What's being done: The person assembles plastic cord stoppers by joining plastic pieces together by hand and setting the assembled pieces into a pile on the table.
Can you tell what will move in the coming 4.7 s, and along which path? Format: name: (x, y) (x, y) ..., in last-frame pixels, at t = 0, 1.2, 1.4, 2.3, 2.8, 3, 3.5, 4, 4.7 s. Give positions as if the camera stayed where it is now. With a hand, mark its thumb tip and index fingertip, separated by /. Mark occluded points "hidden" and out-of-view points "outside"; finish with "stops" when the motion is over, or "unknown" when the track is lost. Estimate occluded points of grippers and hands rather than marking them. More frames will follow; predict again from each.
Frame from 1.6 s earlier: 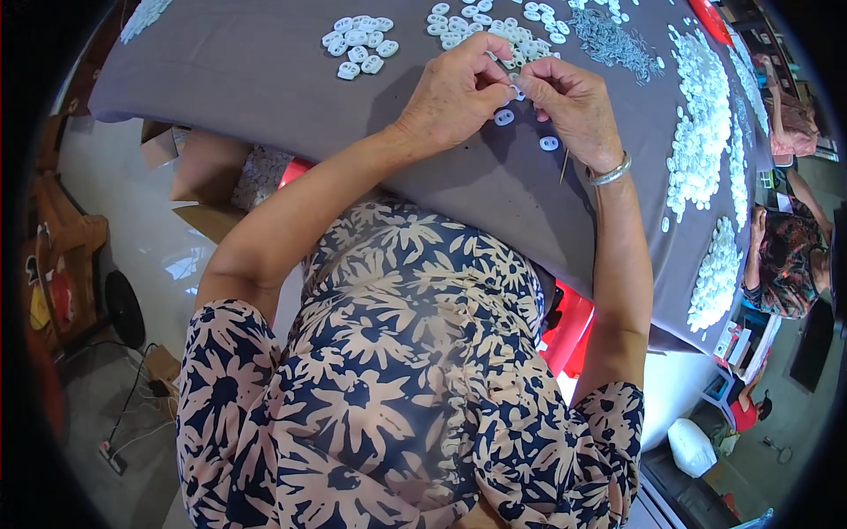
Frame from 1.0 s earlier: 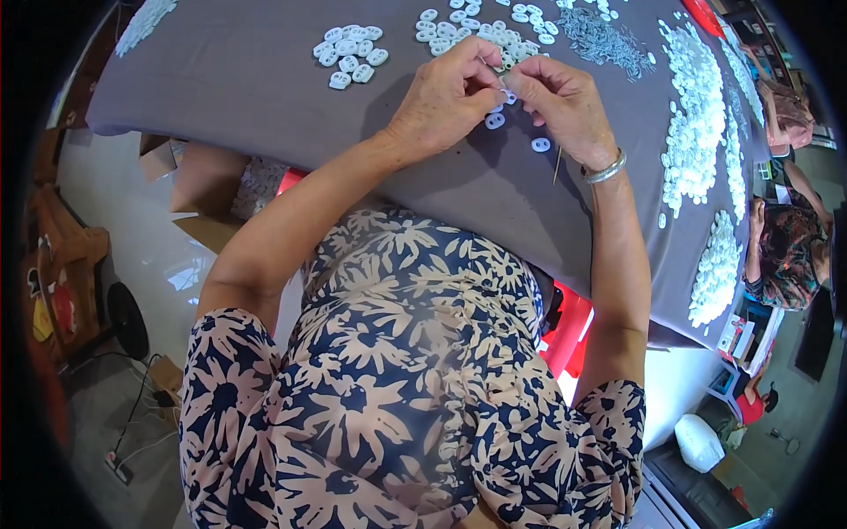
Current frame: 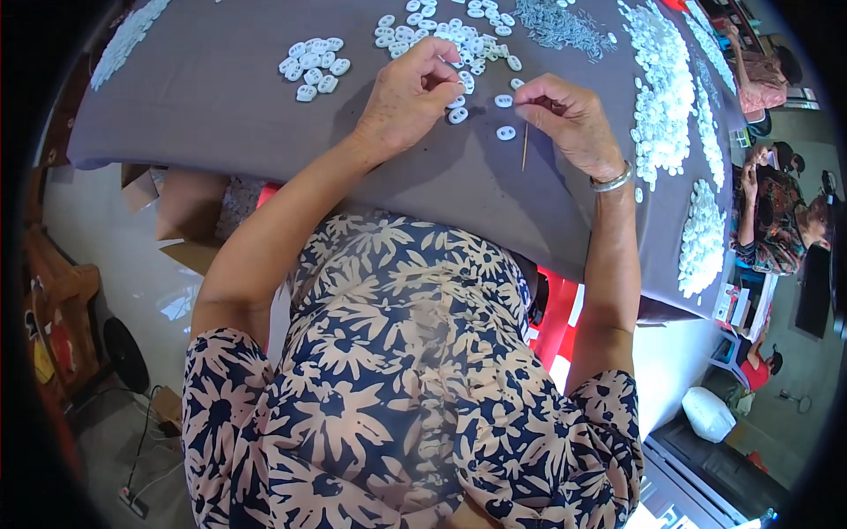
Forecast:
white oval plastic stopper piece: (457, 101) (471, 85) (470, 86) (474, 93) (472, 92) (466, 95) (473, 92) (475, 95) (481, 101)
white oval plastic stopper piece: (503, 101) (520, 87) (492, 57) (477, 74) (470, 82) (470, 80) (479, 85) (479, 87) (483, 98)
left hand: (460, 88)/(456, 65) (469, 87)/(469, 61) (467, 88)/(464, 63) (466, 93)/(465, 65) (464, 92)/(466, 65) (465, 91)/(467, 67) (471, 84)/(478, 71) (471, 87)/(479, 76) (478, 90)/(493, 74)
right hand: (519, 116)/(515, 109) (524, 89)/(515, 80) (502, 53)/(491, 52) (485, 68)/(476, 63) (478, 81)/(470, 75) (474, 92)/(468, 78) (475, 103)/(469, 80) (465, 107)/(473, 79) (460, 110)/(480, 93)

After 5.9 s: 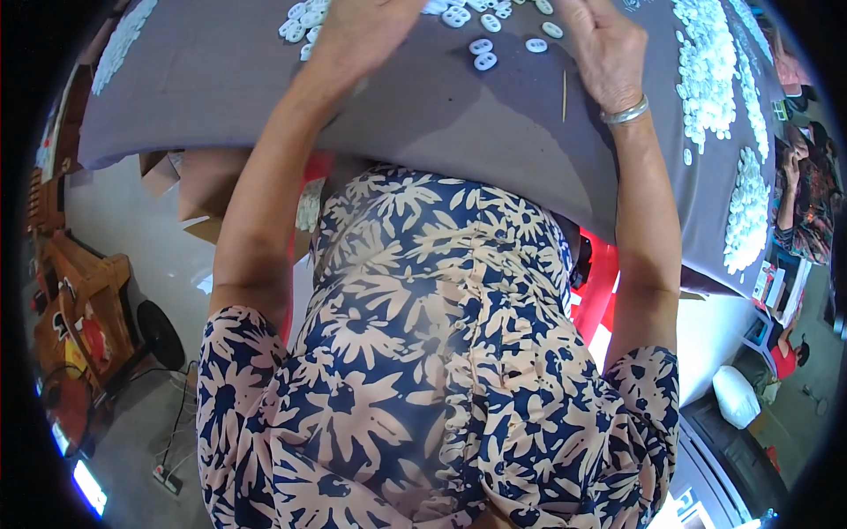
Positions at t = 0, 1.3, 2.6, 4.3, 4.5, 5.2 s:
white oval plastic stopper piece: hidden (471, 4) (499, 21) (495, 38) (494, 39) (494, 26)
left hand: outside (458, 7)/outside (490, 20)/outside (488, 38)/(493, 28) (486, 39)/(492, 27) (483, 25)/(485, 14)
right hand: (581, 15)/(573, 17) (515, 20)/(518, 11) (511, 23)/(497, 20) outside outside (533, 9)/(525, 6)

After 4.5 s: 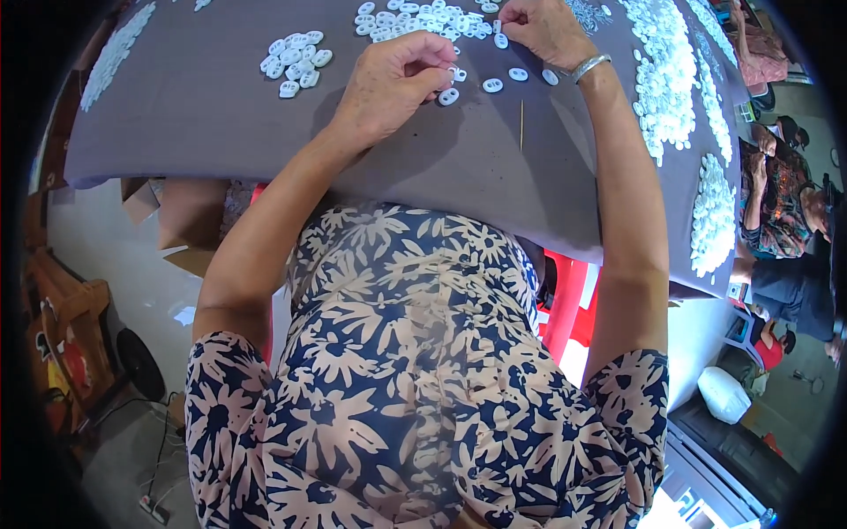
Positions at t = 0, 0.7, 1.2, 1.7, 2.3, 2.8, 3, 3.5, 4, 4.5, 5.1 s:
white oval plastic stopper piece: (457, 74) (457, 62) (462, 68) (460, 69) (456, 69) (435, 47) (428, 50) (428, 50) (452, 53) (466, 71) (465, 77)
white oval plastic stopper piece: (449, 97) (449, 97) (449, 97) (449, 97) (449, 97) (449, 97) (449, 97) (452, 99) (495, 42) (475, 52) (469, 59)
left hand: (449, 75)/(455, 62) (446, 61)/(449, 50) (449, 65)/(453, 43) (450, 67)/(454, 45) (446, 65)/(440, 44) (432, 45)/(426, 27) (421, 39)/(417, 24) (422, 38)/(416, 25) (445, 53)/(443, 33) (458, 68)/(457, 45) (458, 73)/(460, 47)
right hand: (509, 23)/(506, 21) (492, 44)/(484, 41) (473, 48)/(461, 45) (467, 56)/(457, 51) (468, 54)/(465, 54) (480, 75)/(472, 70) (467, 88)/(457, 79) (459, 99)/(453, 83) (509, 37)/(496, 30) (487, 45)/(479, 44) (481, 53)/(471, 50)

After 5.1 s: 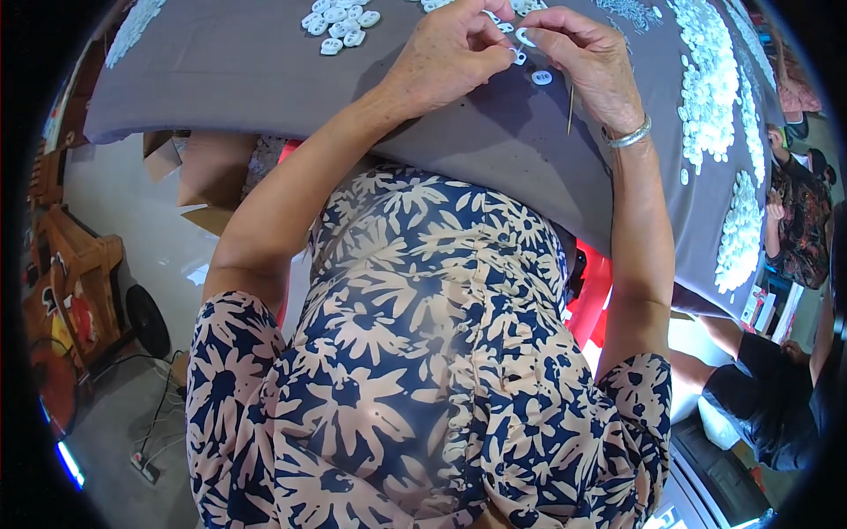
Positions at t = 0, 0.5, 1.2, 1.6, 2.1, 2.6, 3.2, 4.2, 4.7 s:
white oval plastic stopper piece: (517, 56) (518, 56) (507, 58) (509, 50) (517, 50) (511, 62) (505, 70) hidden hidden
white oval plastic stopper piece: (525, 37) (519, 45) (503, 50) (509, 48) (518, 48) (512, 60) (507, 69) hidden hidden
left hand: (510, 50)/(515, 25) (513, 51)/(515, 27) (499, 54)/(498, 5) (500, 53)/(495, 14) (511, 37)/(510, 14) (511, 45)/(513, 23) (504, 56)/(512, 31) (449, 16)/(451, 20) outside
right hand: (535, 33)/(526, 30) (530, 40)/(520, 37) (514, 45)/(507, 43) (504, 65)/(514, 44) (514, 57)/(517, 38) (507, 72)/(515, 57) (493, 82)/(511, 72) (587, 24)/(585, 30) (522, 52)/(514, 34)

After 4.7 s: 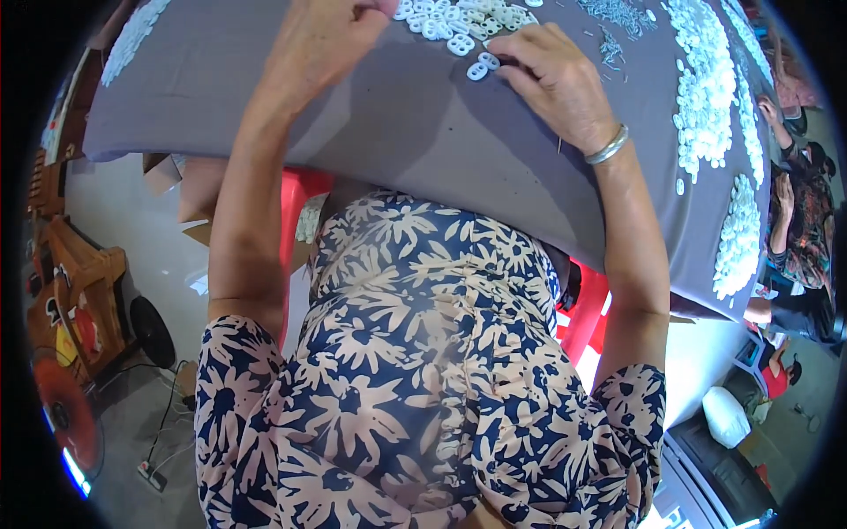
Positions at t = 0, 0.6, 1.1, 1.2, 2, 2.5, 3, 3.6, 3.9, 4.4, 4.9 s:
white oval plastic stopper piece: (488, 61) (488, 61) (489, 58) (495, 65) (496, 56) (494, 63) (506, 80) stops
small metal spring: hidden hidden hidden hidden hidden hidden hidden (586, 31) (511, 54) (504, 65) (501, 66)
left hand: (378, 9)/(389, 7) (436, 51)/(447, 46) (474, 56)/(484, 14) (479, 63)/(490, 22) (488, 58)/(493, 24) (479, 67)/(485, 27) (491, 81)/(501, 44) (498, 80)/(503, 44) (496, 76)/(499, 36) stops
right hand: (506, 65)/(497, 47) (500, 50)/(495, 35) (510, 55)/(506, 52) (510, 61)/(502, 59) (506, 66)/(498, 61) (546, 42)/(542, 35) (605, 71)/(606, 64) (591, 48)/(588, 48) (520, 46)/(510, 44) (511, 57)/(500, 56) (507, 60)/(497, 55)

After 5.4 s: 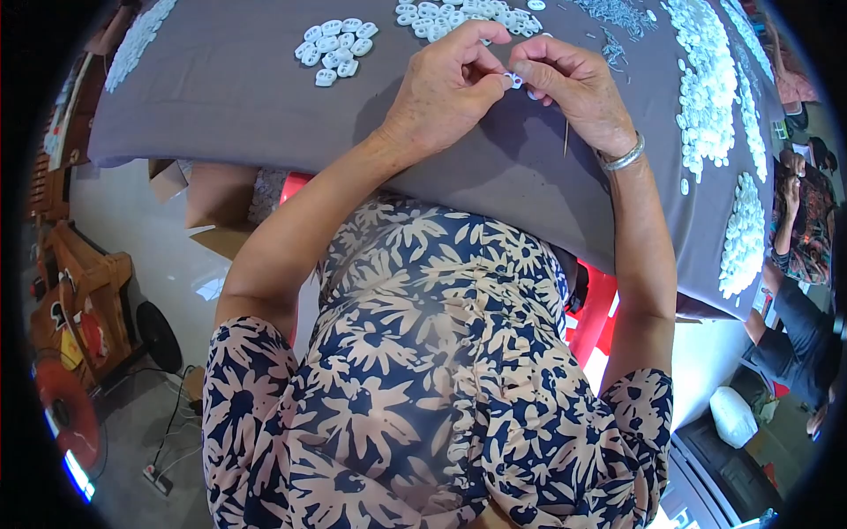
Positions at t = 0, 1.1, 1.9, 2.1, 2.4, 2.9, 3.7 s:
white oval plastic stopper piece: (513, 81) (498, 77) (505, 81) (506, 81) (508, 80) (511, 81) (524, 100)
white oval plastic stopper piece: (595, 83) (595, 83) (595, 83) (595, 83) (593, 82) (592, 71) (539, 70)
small metal spring: (511, 71) (494, 70) (505, 73) (506, 72) (508, 72) (510, 71) (524, 92)
left hand: (504, 81)/(508, 45) (498, 74)/(491, 43) (500, 80)/(495, 52) (499, 81)/(495, 52) (501, 80)/(497, 52) (503, 81)/(501, 52) (516, 100)/(521, 59)
right hand: (519, 65)/(508, 62) (506, 63)/(505, 61) (609, 72)/(605, 67) (598, 81)/(599, 70) (597, 81)/(595, 70) (596, 72)/(595, 59) (549, 69)/(534, 61)

